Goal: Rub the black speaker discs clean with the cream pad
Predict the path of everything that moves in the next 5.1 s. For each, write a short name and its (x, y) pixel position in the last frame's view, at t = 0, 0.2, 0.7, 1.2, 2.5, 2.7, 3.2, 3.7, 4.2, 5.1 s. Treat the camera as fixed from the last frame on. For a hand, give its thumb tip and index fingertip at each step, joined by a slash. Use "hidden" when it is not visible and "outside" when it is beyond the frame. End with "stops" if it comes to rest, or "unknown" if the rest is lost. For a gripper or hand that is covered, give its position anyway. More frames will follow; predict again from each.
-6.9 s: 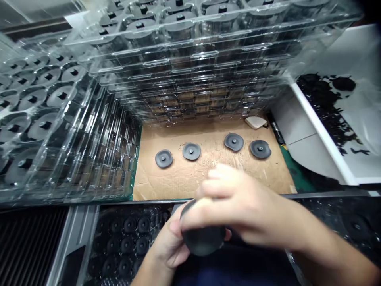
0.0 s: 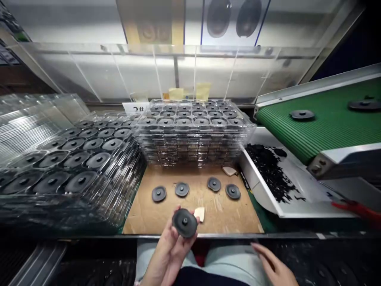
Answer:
black speaker disc: (185, 222) (181, 221) (180, 189) (182, 183) (182, 188) (181, 191) (180, 190) (181, 193) (180, 194) (188, 193)
cream triangular pad: (200, 214) (200, 214) (203, 190) (194, 184) (192, 194) (194, 188) (195, 187) (204, 194) (190, 210) (204, 199)
left hand: (172, 228)/(177, 210) (169, 225)/(175, 207) (175, 193)/(174, 184) (179, 187)/(175, 181) (185, 192)/(175, 182) (185, 197)/(173, 184) (177, 191)/(173, 185) (180, 192)/(180, 187) (183, 193)/(184, 187) (188, 192)/(189, 187)
right hand: (257, 246)/(255, 240) (209, 224)/(208, 217) (202, 198)/(198, 189) (194, 194)/(188, 188) (195, 197)/(189, 191) (192, 197)/(186, 191) (196, 193)/(192, 189) (202, 193)/(199, 192) (190, 206)/(184, 207) (202, 200)/(195, 197)

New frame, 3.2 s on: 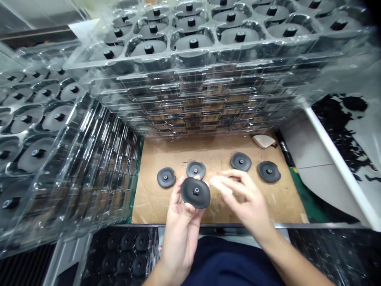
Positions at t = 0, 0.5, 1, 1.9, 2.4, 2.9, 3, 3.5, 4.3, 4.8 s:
black speaker disc: (195, 193) (199, 196) (197, 203) (211, 198) (209, 200) (205, 212) (210, 210) (232, 202) (229, 205) (212, 209)
cream triangular pad: (221, 185) (237, 196) (219, 238) (250, 228) (245, 215) (211, 198) (219, 231) (265, 210) (234, 194) (234, 185)
left hand: (192, 199)/(182, 180) (197, 199)/(194, 182) (203, 205)/(201, 184) (213, 201)/(210, 182) (209, 204)/(204, 184) (220, 212)/(211, 188) (223, 215)/(210, 187) (240, 208)/(223, 178) (220, 208)/(220, 182) (190, 209)/(204, 187)
right hand: (224, 194)/(214, 186) (233, 193)/(227, 188) (219, 229)/(207, 229) (243, 223)/(229, 219) (243, 211)/(232, 205) (227, 208)/(208, 197) (223, 219)/(205, 218) (260, 203)/(245, 200) (241, 191)/(229, 184) (231, 192)/(226, 180)

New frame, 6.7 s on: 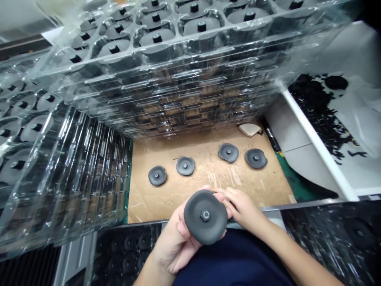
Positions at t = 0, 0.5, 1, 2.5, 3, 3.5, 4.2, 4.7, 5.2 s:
black speaker disc: (205, 217) (208, 229) (211, 226) (215, 232) (201, 218) (208, 223) (200, 198) (204, 212) (205, 222)
cream triangular pad: hidden hidden (211, 198) (207, 217) (213, 191) (201, 216) (209, 207) (215, 201) (191, 198)
left hand: (192, 225)/(207, 194) (206, 218)/(218, 209) (209, 233)/(213, 200) (212, 243)/(211, 201) (201, 225)/(201, 191) (211, 225)/(222, 203) (199, 206)/(197, 182) (200, 223)/(202, 187) (201, 220)/(210, 198)
right hand: (226, 193)/(216, 188) (215, 222)/(200, 228) (229, 223)/(207, 214) (217, 216)/(192, 222) (220, 191)/(209, 187) (231, 218)/(203, 229) (208, 217)/(188, 207) (221, 210)/(204, 207) (205, 194)/(188, 199)

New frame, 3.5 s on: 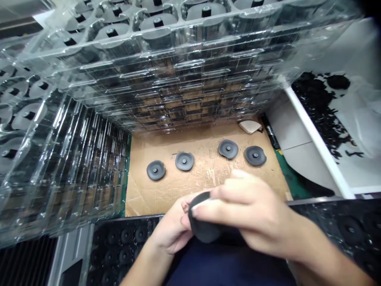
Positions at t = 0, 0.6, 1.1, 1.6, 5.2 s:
black speaker disc: (206, 218) (198, 193) (202, 207) (203, 216) (249, 168)
cream triangular pad: (199, 210) (208, 201) (214, 195) (190, 192) (225, 178)
left hand: (209, 219)/(221, 198) (197, 201)/(196, 177) (198, 217)/(201, 182) (199, 214)/(209, 193) (205, 186)/(200, 170)
right hand: (230, 212)/(202, 223) (207, 211)/(187, 200) (220, 204)/(202, 201) (204, 188)/(186, 193) (264, 152)/(241, 150)

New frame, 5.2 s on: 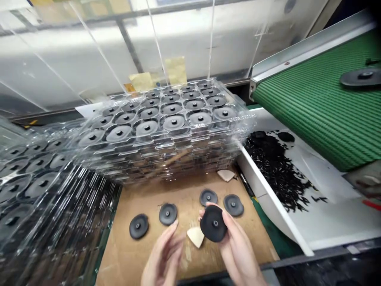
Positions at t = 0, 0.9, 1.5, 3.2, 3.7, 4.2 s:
black speaker disc: (214, 224) (148, 256) (152, 262) (168, 280) (161, 255) (161, 246)
cream triangular pad: (195, 236) (193, 242) outside (151, 256) (202, 251) (200, 235)
left hand: (177, 246)/(174, 227) (136, 259)/(146, 237) (154, 265)/(162, 229) (167, 269)/(174, 234) (152, 259)/(165, 230) (148, 251)/(165, 228)
right hand: (223, 208)/(209, 205) (192, 245)/(190, 235) (140, 284)/(130, 285) (178, 267)/(156, 259) (193, 240)/(187, 235) (198, 244)/(198, 232)

